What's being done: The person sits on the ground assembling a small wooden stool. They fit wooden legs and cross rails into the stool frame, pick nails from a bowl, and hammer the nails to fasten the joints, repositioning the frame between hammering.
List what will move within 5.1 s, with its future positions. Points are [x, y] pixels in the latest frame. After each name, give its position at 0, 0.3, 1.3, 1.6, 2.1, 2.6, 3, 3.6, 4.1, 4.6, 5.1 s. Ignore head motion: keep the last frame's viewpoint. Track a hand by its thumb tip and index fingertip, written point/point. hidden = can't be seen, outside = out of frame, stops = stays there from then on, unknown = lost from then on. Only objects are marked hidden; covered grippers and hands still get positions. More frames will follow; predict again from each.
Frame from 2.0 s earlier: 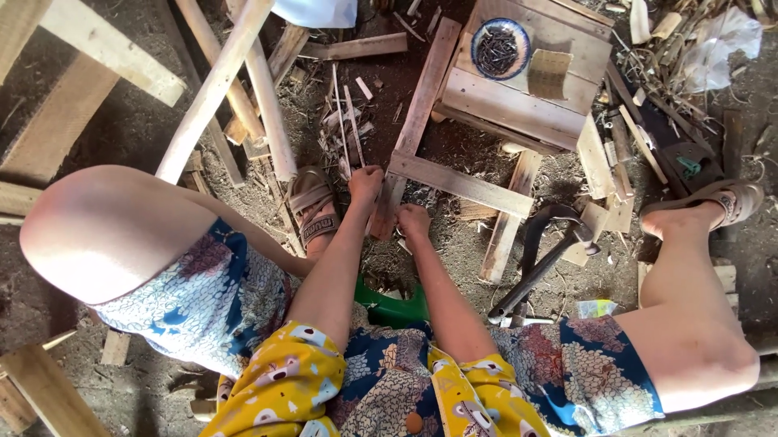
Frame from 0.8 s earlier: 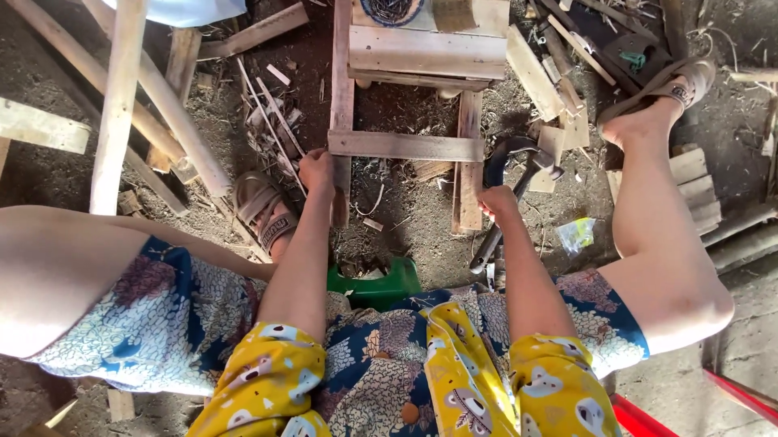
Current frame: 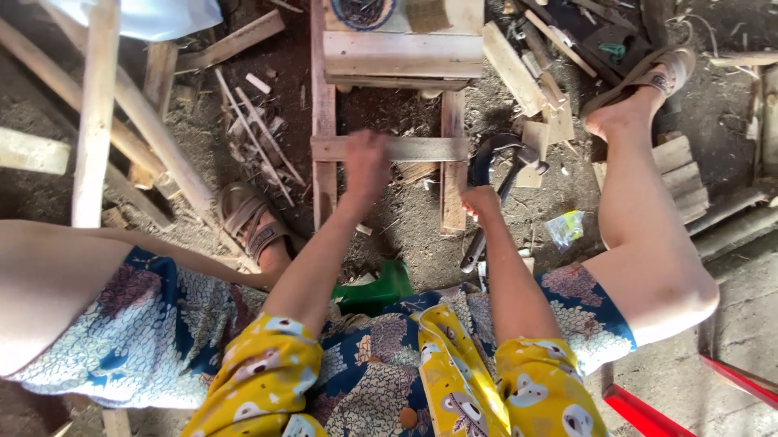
short wooden block: [452, 197] [453, 197] [449, 198] [448, 199] [433, 182] [329, 191] [330, 189] [445, 182] [454, 182] [489, 131] [489, 124]
wooden leg frame with cross rail: [391, 148] [389, 148] [386, 151] [386, 151] [396, 144] [397, 143] [396, 142] [390, 140] [392, 132] [398, 144] [385, 151]
left hand: [375, 151]/[378, 140] [443, 167]/[451, 133] [439, 153]/[451, 142] [438, 156]/[451, 142] [391, 129]/[395, 112] [316, 136]/[319, 148] [317, 131]/[317, 150] [311, 132]/[309, 141] [311, 124]/[309, 132] [339, 123]/[337, 117] [438, 159]/[446, 147]
right hand: [465, 201]/[464, 205] [460, 197]/[460, 204] [456, 202]/[452, 207] [455, 203]/[451, 208] [440, 187]/[441, 192] [349, 193]/[349, 199] [346, 187]/[348, 198] [456, 185]/[457, 189] [469, 184]/[468, 186] [501, 152]/[504, 150] [472, 151]/[477, 150]

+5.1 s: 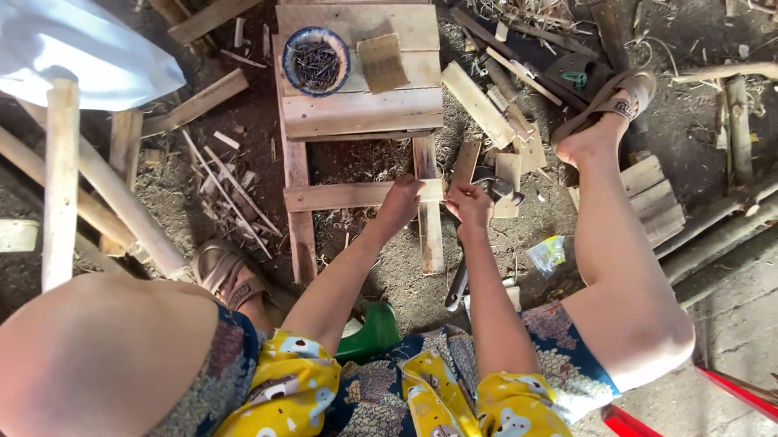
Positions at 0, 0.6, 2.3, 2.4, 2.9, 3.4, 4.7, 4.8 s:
claw hammer: [475, 243] [475, 243] [475, 243] [477, 243] [476, 234] [463, 223] [450, 229] [451, 226]
left hand: [418, 197]/[425, 185] [427, 195]/[427, 182] [433, 193]/[432, 189] stops
right hand: [451, 189]/[457, 186] [442, 187]/[447, 176] [484, 190]/[500, 189] [484, 200]/[502, 203] [494, 195]/[480, 213] [463, 194]/[448, 218] [450, 201]/[446, 211] [454, 197]/[447, 211]

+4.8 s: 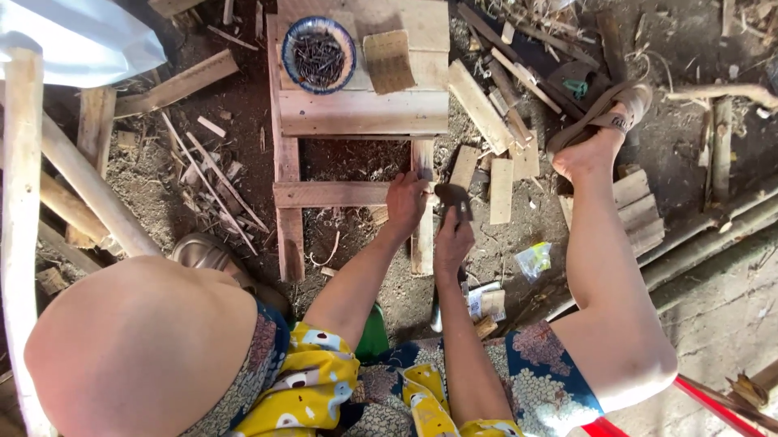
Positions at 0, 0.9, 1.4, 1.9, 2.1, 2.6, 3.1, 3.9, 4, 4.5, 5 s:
claw hammer: [449, 243] [441, 258] [443, 247] [447, 242] [447, 251] [438, 261] [441, 259] [492, 255] [497, 243] [492, 242] [501, 235]
left hand: [426, 197]/[424, 192] [425, 191]/[427, 184] [417, 194]/[430, 182] [414, 194]/[432, 180] [415, 193]/[430, 179] [424, 201]/[429, 181] [425, 197]/[428, 183] [418, 199]/[430, 176] [417, 199]/[431, 177] [415, 196]/[429, 173] [415, 195]/[429, 171]
right hand: [450, 208]/[440, 220] [455, 215]/[435, 238] [450, 205]/[439, 224] [458, 203]/[444, 216] [454, 202]/[441, 212] [467, 214]/[446, 230] [460, 215]/[440, 232] [445, 248]/[442, 236] [447, 234]/[446, 224] [446, 235]/[444, 231] [449, 222]/[456, 216]

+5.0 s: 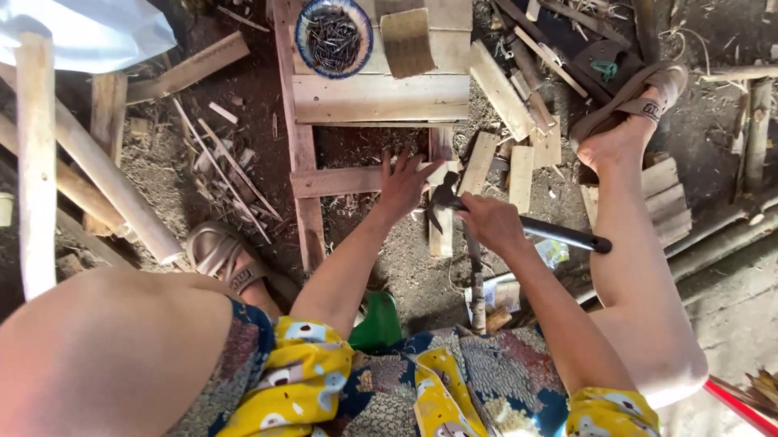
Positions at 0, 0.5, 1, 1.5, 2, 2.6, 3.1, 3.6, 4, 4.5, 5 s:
short wooden block: [478, 164] [478, 164] [478, 164] [478, 164] [478, 164] [478, 164] [478, 164] [478, 164] [478, 164] [478, 150] [429, 143]
claw hammer: [517, 223] [488, 237] [501, 248] stops
wooden leg frame with cross rail: [372, 178] [367, 172] [369, 174] [364, 162] [366, 156] stops
left hand: [427, 181]/[442, 156] [416, 183]/[437, 158] [372, 189]/[379, 147] [312, 213]/[278, 191] [308, 212]/[281, 189] [305, 214]/[278, 189] [283, 204]/[265, 195] [272, 226]/[275, 227] stops
right hand: [462, 210]/[470, 204] [492, 183]/[494, 195] [452, 198]/[476, 189] [425, 221]/[453, 187] [417, 215]/[445, 181] [420, 220]/[448, 180] [415, 207]/[447, 172] [425, 201]/[448, 165] [480, 159]/[486, 150] [465, 157]/[489, 154] [437, 144]/[438, 144]

